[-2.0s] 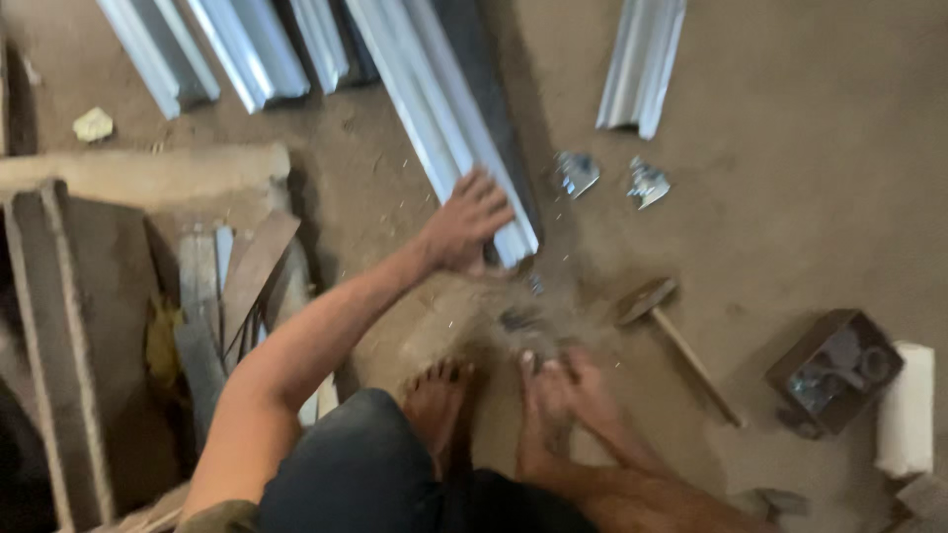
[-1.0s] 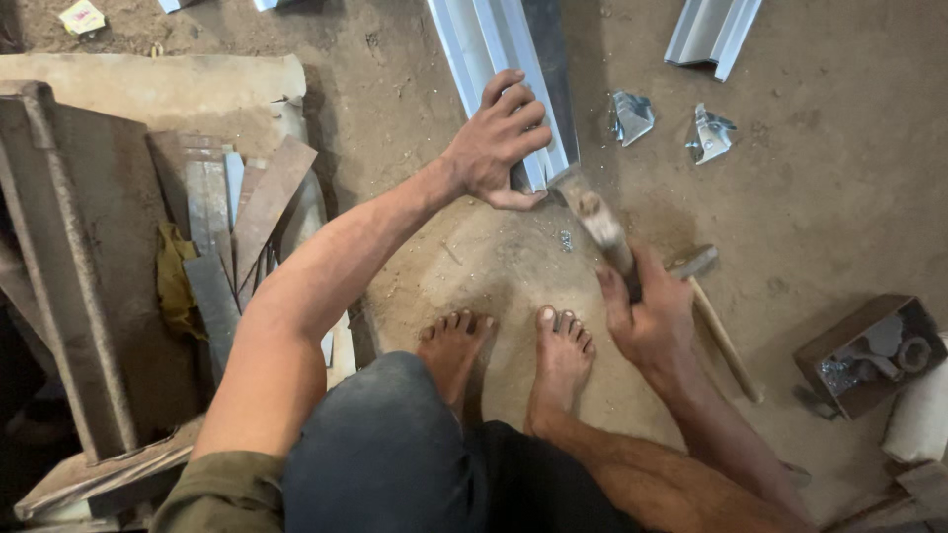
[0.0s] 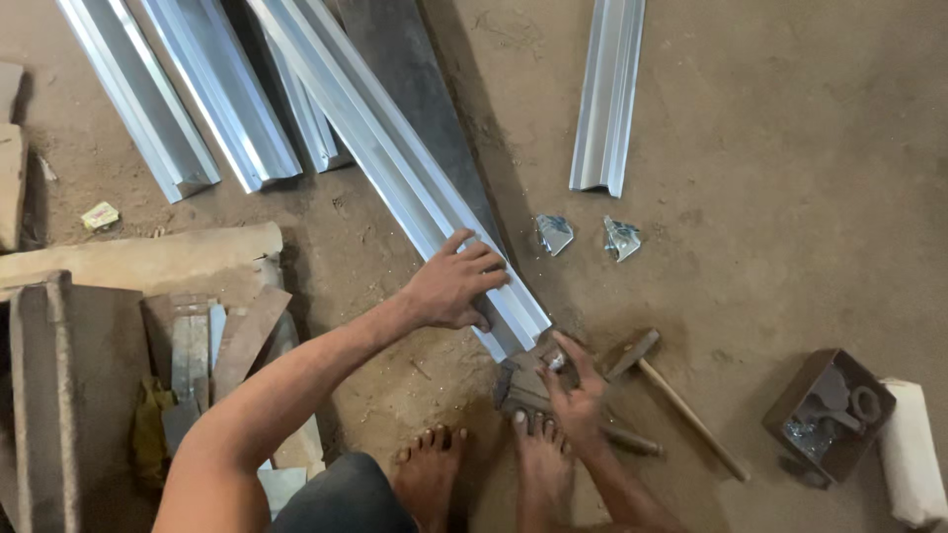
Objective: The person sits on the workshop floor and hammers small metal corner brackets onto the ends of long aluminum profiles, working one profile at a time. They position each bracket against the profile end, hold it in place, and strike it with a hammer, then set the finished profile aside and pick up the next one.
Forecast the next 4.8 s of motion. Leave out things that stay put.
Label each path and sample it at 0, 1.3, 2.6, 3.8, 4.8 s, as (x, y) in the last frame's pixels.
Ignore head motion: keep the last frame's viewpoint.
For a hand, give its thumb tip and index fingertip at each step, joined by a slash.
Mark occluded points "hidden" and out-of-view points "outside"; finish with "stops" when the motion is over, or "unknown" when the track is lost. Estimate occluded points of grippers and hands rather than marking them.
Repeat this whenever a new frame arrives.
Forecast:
long aluminum profile: (388, 163) (426, 239) (440, 220) (387, 146) (403, 163)
dark-handled hammer: (570, 417) (570, 417) (529, 336) (509, 393) (509, 393)
small metal corner bracket: (552, 360) (517, 354) (478, 306) (480, 333) (475, 321)
left hand: (481, 330)/(506, 279) (522, 354)/(496, 298) (483, 315)/(483, 265) (485, 336)/(469, 274) (486, 333)/(469, 271)
right hand: (545, 366)/(556, 334) (502, 359)/(543, 298) (561, 335)/(561, 325) (480, 328)/(479, 320) (544, 336)/(544, 327)

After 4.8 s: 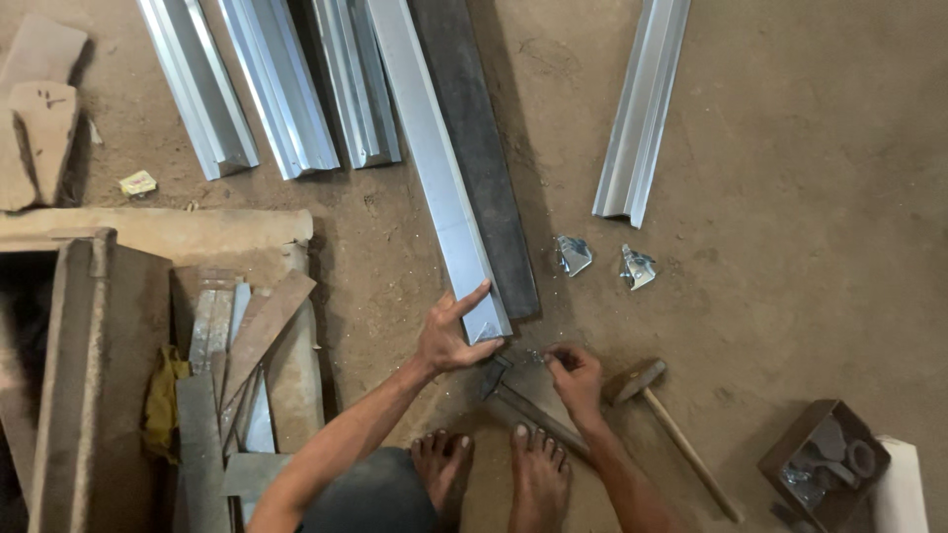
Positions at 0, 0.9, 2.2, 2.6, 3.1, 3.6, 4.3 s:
long aluminum profile: (437, 170) (416, 171) (452, 251) (466, 252) (470, 255) stops
hammer with light wooden handle: (670, 426) (670, 426) (649, 406) (577, 380) (553, 358) (576, 372) (557, 365)
small metal corner bracket: (487, 332) (453, 339) (473, 328) (492, 324) stops
left hand: (496, 345)/(487, 282) (460, 354)/(455, 286) (479, 344)/(473, 277) (500, 337)/(491, 275) stops
right hand: (549, 355)/(550, 347) (487, 324)/(485, 314) (655, 465)/(672, 457) (593, 426)/(604, 436) (578, 411)/(593, 414) (582, 407)/(592, 398) (577, 409)/(583, 395)

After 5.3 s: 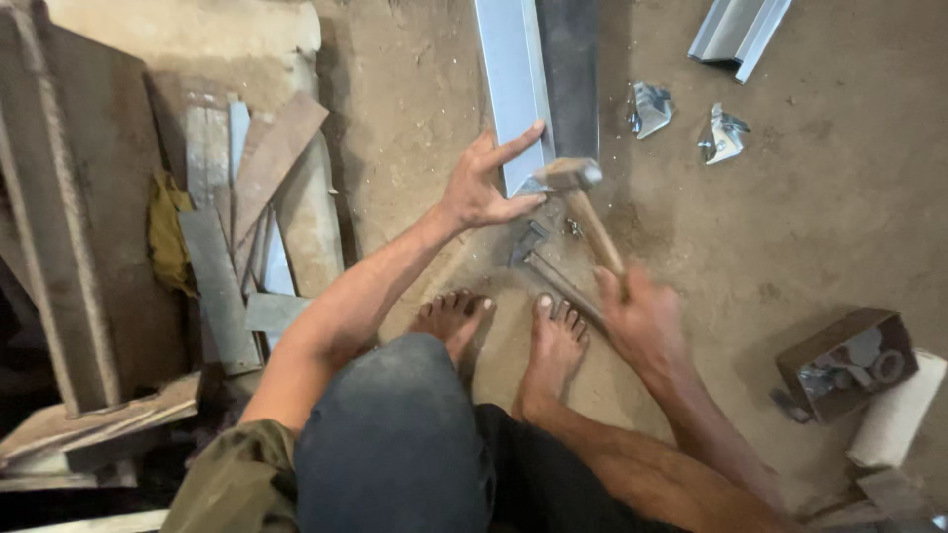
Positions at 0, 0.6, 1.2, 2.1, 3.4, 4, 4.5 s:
long aluminum profile: (515, 92) (520, 87) (512, 46) outside outside (576, 13) (571, 77)
hammer with light wooden handle: (590, 222) (747, 275) (653, 304) (771, 225) stops
small metal corner bracket: (527, 187) (535, 182) (542, 166) (552, 143) hidden hidden hidden
left hand: (536, 202)/(543, 126) (538, 200)/(545, 124) (541, 198)/(547, 128) (527, 136)/(572, 74) (602, 82)/(609, 38) (626, 167)/(580, 125) (553, 213)/(597, 133)
right hand: (607, 286)/(625, 293) (696, 301)/(706, 291) (647, 326)/(664, 310) (588, 231)/(591, 222) (576, 108)/(597, 89) (567, 184)/(563, 179) (567, 183)/(562, 182)

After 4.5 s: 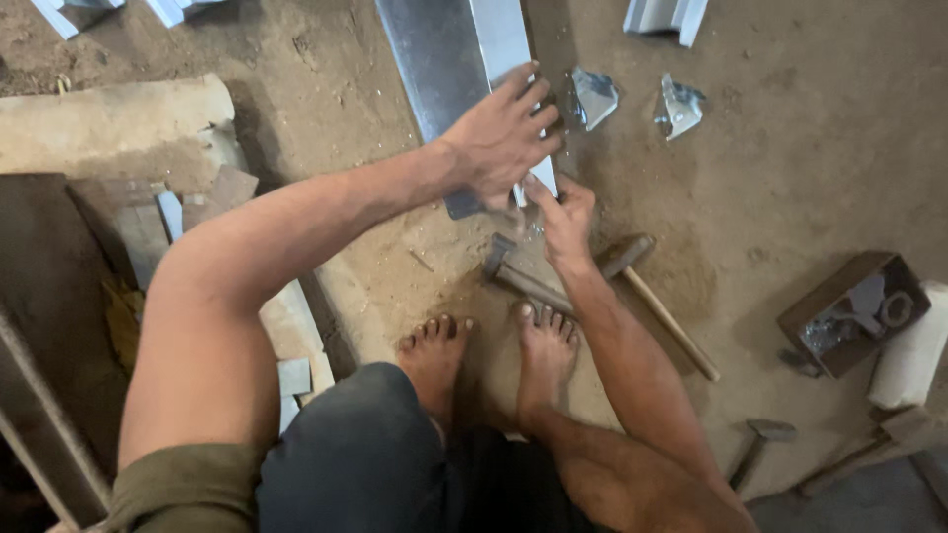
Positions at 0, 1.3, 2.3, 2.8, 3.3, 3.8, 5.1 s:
long aluminum profile: (508, 74) (520, 147) (522, 150) (520, 137) (514, 127) (500, 41) (469, 106)
dark-handled hammer: (530, 286) (530, 286) (530, 286) (530, 286) (530, 286) (530, 286) (507, 254)
hammer with light wooden handle: (656, 301) (607, 248) (618, 267) (626, 253) (751, 338) (698, 288) (698, 288)
small metal corner bracket: hidden (534, 188) (536, 187) (537, 184) (539, 188) (541, 178) (478, 159)
left hand: (519, 219)/(547, 128) (522, 211)/(545, 135) (520, 208)/(544, 127) (522, 203)/(537, 128) (516, 211)/(542, 131) (514, 153)/(552, 126) (593, 65)/(526, 51)
right hand: (528, 182)/(525, 181) (615, 314)/(625, 309) (613, 312)/(626, 296) (621, 314)/(642, 310) (627, 297)/(642, 289) (596, 282)/(613, 261) (502, 257)/(507, 212)

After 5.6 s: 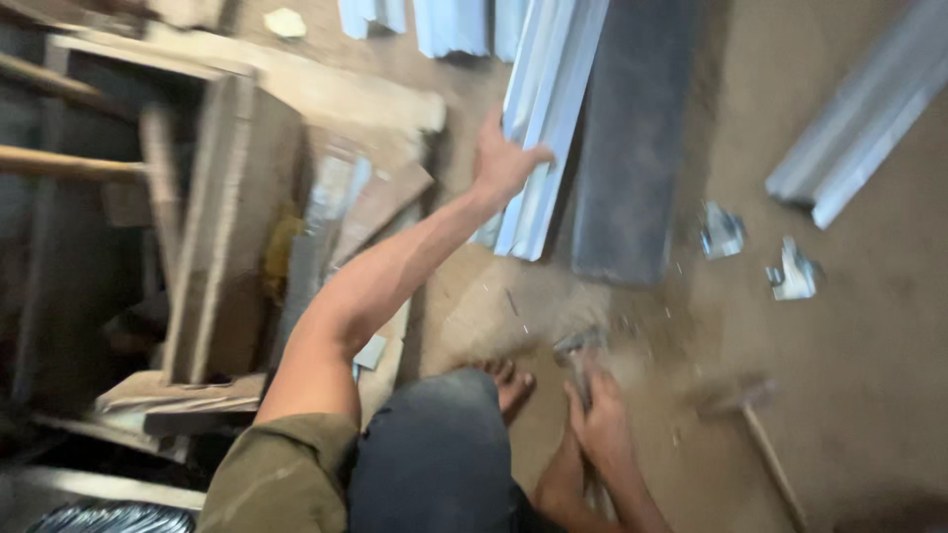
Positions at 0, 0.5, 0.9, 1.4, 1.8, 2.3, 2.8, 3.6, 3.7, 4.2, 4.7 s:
long aluminum profile: (545, 118) (449, 39) outside outside stops
long aluminum profile: (867, 116) (867, 116) (867, 116) (867, 116) (878, 142) (867, 150) (649, 142) (634, 144) (638, 137) (637, 131) (628, 172)
right hand: (572, 385)/(588, 356) (606, 135)/(656, 76) (613, 148)/(652, 93) (785, 216)/(807, 155) (778, 226)/(802, 187) (833, 192)/(848, 159) (595, 318)/(586, 284) (655, 306)/(670, 287) (655, 287)/(673, 263) (619, 230)/(641, 194) (626, 222)/(674, 179)

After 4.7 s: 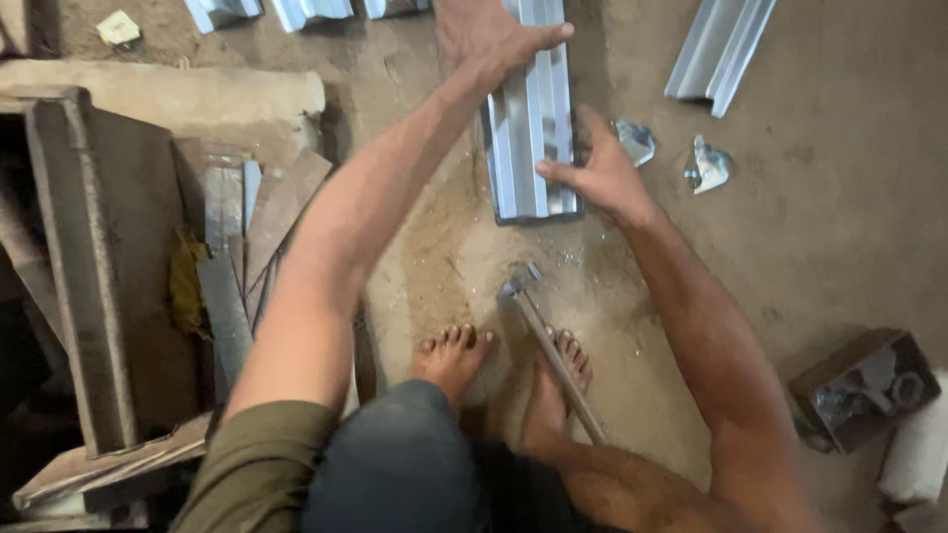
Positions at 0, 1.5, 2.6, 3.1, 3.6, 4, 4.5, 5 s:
long aluminum profile: (530, 107) (528, 105) (527, 109) (523, 113) (537, 134) (539, 139) (525, 102) (512, 100)
small metal corner bracket: hidden hidden (707, 177) (646, 181) (623, 267) (586, 262) (599, 261) (572, 256)
right hand: (541, 159)/(578, 104) (544, 154)/(552, 90) (680, 151)/(695, 141) (634, 204)/(649, 190) (611, 276)/(629, 248) (568, 262)/(599, 223) (584, 254)/(608, 232) (556, 264)/(585, 234)

